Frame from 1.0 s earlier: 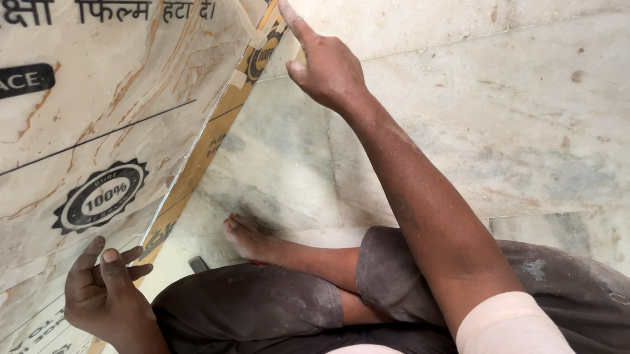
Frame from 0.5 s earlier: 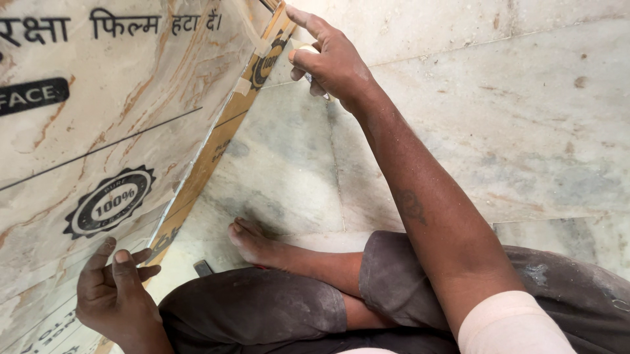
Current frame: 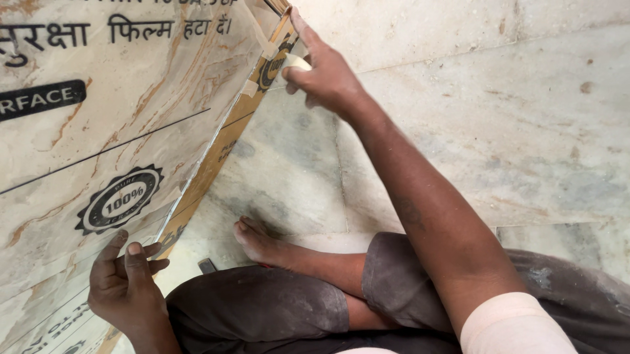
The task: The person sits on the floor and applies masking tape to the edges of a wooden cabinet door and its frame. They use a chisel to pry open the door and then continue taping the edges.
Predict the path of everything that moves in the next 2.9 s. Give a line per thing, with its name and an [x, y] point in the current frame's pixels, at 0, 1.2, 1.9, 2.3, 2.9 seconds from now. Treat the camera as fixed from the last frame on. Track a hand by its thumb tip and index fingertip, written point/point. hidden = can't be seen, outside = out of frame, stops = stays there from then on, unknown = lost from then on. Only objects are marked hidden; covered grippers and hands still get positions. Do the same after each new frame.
masking tape roll: [297, 66] [298, 100] [347, 185] [361, 195] [353, 197]
chisel with wooden handle: [207, 266] [207, 266] [207, 266] [211, 321] outside
left hand: [134, 244]/[124, 236] [128, 258]/[129, 261] outside [244, 332]/[217, 324] outside
right hand: [289, 75]/[303, 11] [286, 107]/[288, 85] [336, 181]/[335, 156] [350, 191]/[353, 165] [324, 189]/[334, 156]

